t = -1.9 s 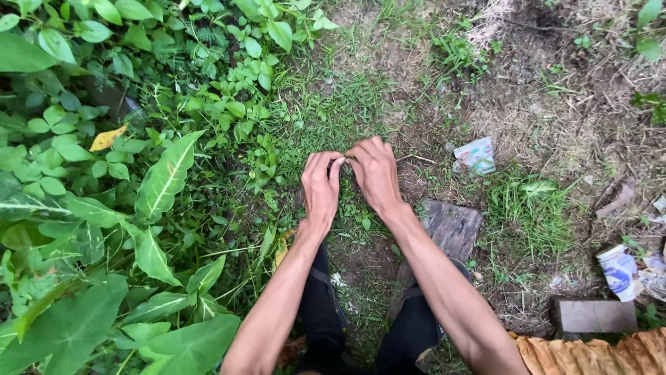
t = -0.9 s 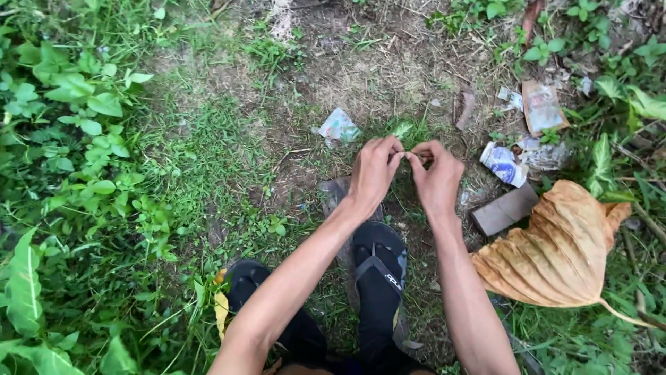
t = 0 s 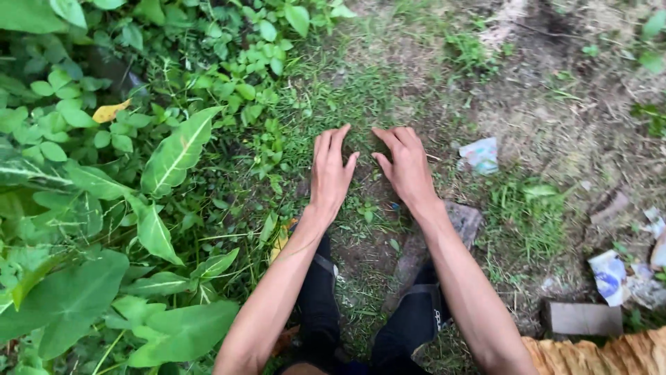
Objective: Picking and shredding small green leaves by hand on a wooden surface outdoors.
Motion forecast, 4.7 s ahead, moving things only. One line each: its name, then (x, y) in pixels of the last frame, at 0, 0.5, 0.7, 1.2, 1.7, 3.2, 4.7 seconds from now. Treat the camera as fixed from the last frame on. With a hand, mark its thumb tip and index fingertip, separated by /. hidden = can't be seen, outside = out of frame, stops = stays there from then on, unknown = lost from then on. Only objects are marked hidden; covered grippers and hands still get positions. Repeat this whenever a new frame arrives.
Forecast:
small green grass tuft: hidden (361, 139) (363, 138) (392, 149) (588, 187) hidden hidden
left hand: (357, 155)/(347, 125) (355, 144)/(356, 136) (354, 143)/(357, 136) (384, 153)/(386, 147) (580, 189)/(584, 181) (395, 135)/(395, 110) (559, 201)/(568, 194)
right hand: (375, 157)/(375, 130) (369, 146)/(366, 135) (372, 142)/(368, 136) (400, 149)/(400, 142) (590, 192)/(598, 187) (404, 139)/(408, 107) (570, 206)/(581, 201)

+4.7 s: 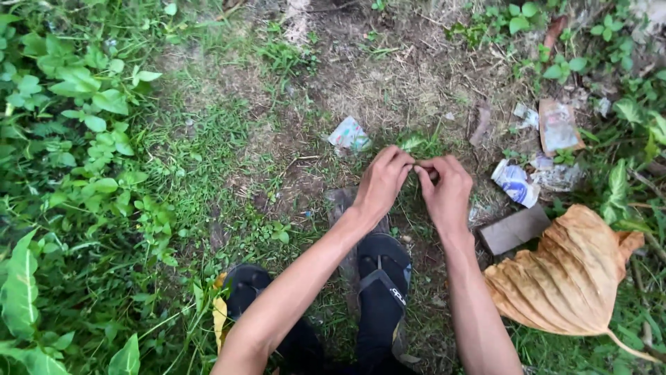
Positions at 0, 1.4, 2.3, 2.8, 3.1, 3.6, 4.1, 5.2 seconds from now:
small green grass tuft: hidden (222, 152) (376, 159) hidden hidden hidden hidden hidden
small green grass tuft: hidden hidden hidden hidden hidden hidden (211, 179) (416, 154)
left hand: (408, 169)/(410, 161) (217, 159)/(214, 151) (371, 163)/(371, 153) (379, 168)/(381, 156) (290, 177)/(287, 167) (210, 198)/(192, 179) (209, 189)/(206, 181) (410, 158)/(409, 149)
right hand: (419, 169)/(423, 161) (231, 153)/(226, 149) (384, 159)/(385, 152) (405, 170)/(400, 147) (311, 176)/(309, 167) (216, 193)/(202, 170) (220, 180)/(217, 176) (422, 158)/(425, 153)

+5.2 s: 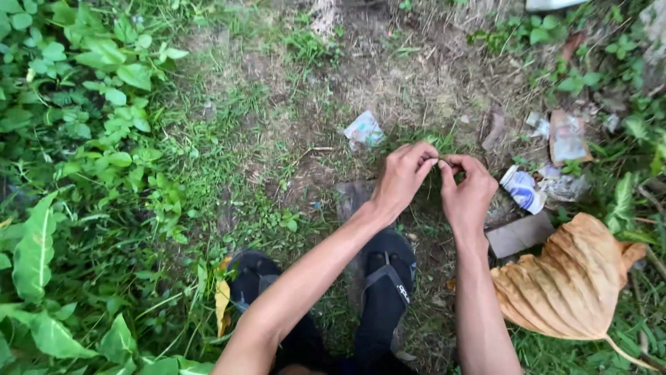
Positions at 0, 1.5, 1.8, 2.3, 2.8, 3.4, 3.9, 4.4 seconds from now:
small green grass tuft: hidden (280, 176) (302, 171) (439, 156) hidden hidden hidden hidden
small green grass tuft: hidden hidden hidden hidden hidden hidden (215, 136) (226, 148)
left hand: (432, 163)/(433, 154) (275, 180)/(272, 174) (296, 175)/(293, 170) (432, 159)/(431, 154) (412, 165)/(414, 156) (237, 152)/(222, 136) (215, 146)/(209, 132) (219, 156)/(218, 150)
right hand: (445, 163)/(448, 159) (286, 175)/(284, 170) (308, 172)/(308, 167) (444, 163)/(449, 153) (430, 162)/(436, 157) (252, 153)/(246, 134) (224, 140)/(214, 127) (233, 148)/(232, 143)

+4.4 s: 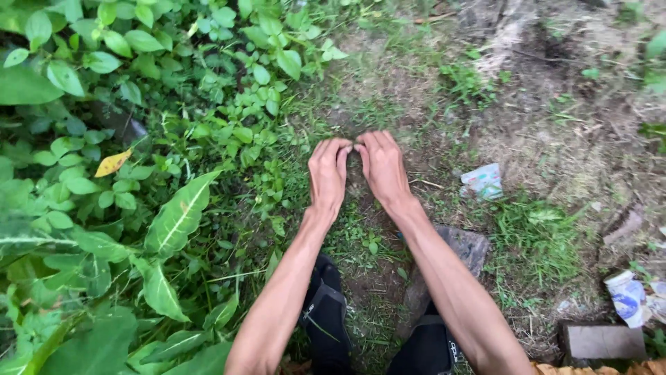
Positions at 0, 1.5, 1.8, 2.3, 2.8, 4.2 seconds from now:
left hand: (345, 149)/(347, 144) (496, 196)/(501, 183) (396, 140)/(394, 118) (380, 118)/(382, 106) (377, 118)/(380, 113) (555, 229)/(557, 218)
right hand: (360, 146)/(362, 142) (507, 198)/(516, 192) (413, 151)/(422, 127) (393, 119)/(392, 102) (396, 120)/(394, 112) (567, 237)/(582, 226)

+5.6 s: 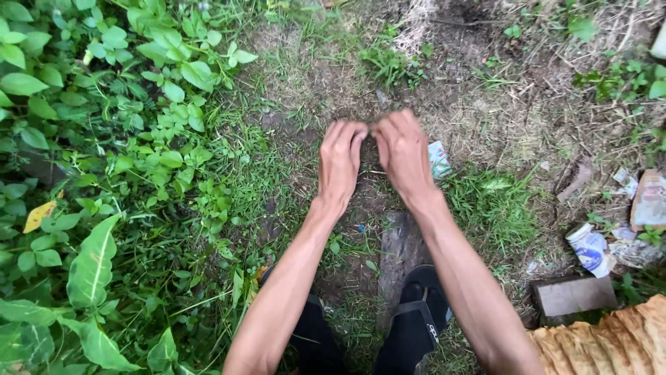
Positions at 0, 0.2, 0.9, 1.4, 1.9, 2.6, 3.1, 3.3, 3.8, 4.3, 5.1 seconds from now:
small green grass tuft: (369, 131) (377, 145) (501, 209) hidden hidden hidden hidden hidden hidden hidden hidden
small green grass tuft: hidden hidden hidden hidden (396, 140) (439, 150) (520, 200) hidden hidden hidden hidden
small green grass tuft: hidden hidden hidden hidden hidden hidden hidden hidden hidden (370, 119) (363, 138)
left hand: (360, 135)/(364, 131) (371, 150)/(372, 143) (489, 211)/(493, 203) (407, 164)/(405, 140) (393, 145)/(393, 131) (435, 153)/(433, 147) (513, 198)/(514, 191) (501, 200)/(503, 192) (376, 147)/(369, 128) (360, 128)/(360, 115) (358, 141)/(358, 137)
right hand: (378, 133)/(376, 128) (385, 150)/(386, 144) (505, 215)/(512, 207) (438, 172)/(448, 156) (397, 151)/(405, 132) (439, 157)/(445, 149) (520, 206)/(526, 197) (520, 207)/(523, 197) (415, 158)/(424, 139) (376, 128)/(381, 112) (367, 143)/(370, 138)

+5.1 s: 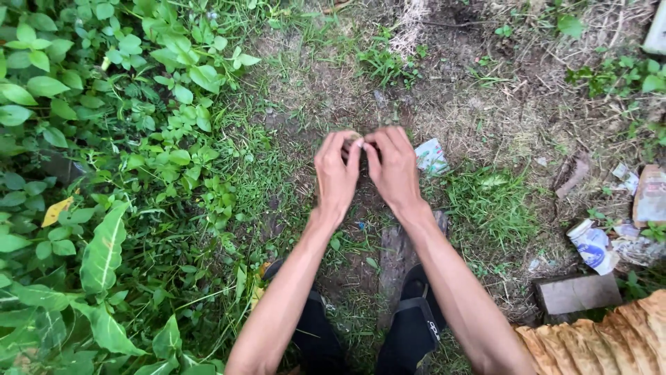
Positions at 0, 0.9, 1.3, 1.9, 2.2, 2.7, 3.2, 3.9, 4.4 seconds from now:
small green grass tuft: (362, 141) (489, 202) hidden hidden hidden hidden hidden hidden hidden
small green grass tuft: hidden hidden hidden (265, 225) (265, 225) (278, 218) (411, 169) (486, 181) hidden
left hand: (357, 144)/(358, 140) (478, 203)/(481, 196) (371, 190)/(368, 175) (269, 235)/(254, 219) (268, 228)/(260, 215) (273, 224)/(276, 212) (407, 174)/(406, 165) (475, 190)/(478, 175) (352, 184)/(344, 169)
right hand: (366, 145)/(368, 140) (494, 208)/(500, 202) (382, 185)/(382, 175) (275, 240)/(258, 217) (273, 227)/(259, 211) (292, 217)/(286, 212) (424, 172)/(423, 162) (487, 190)/(492, 177) (359, 181)/(356, 170)

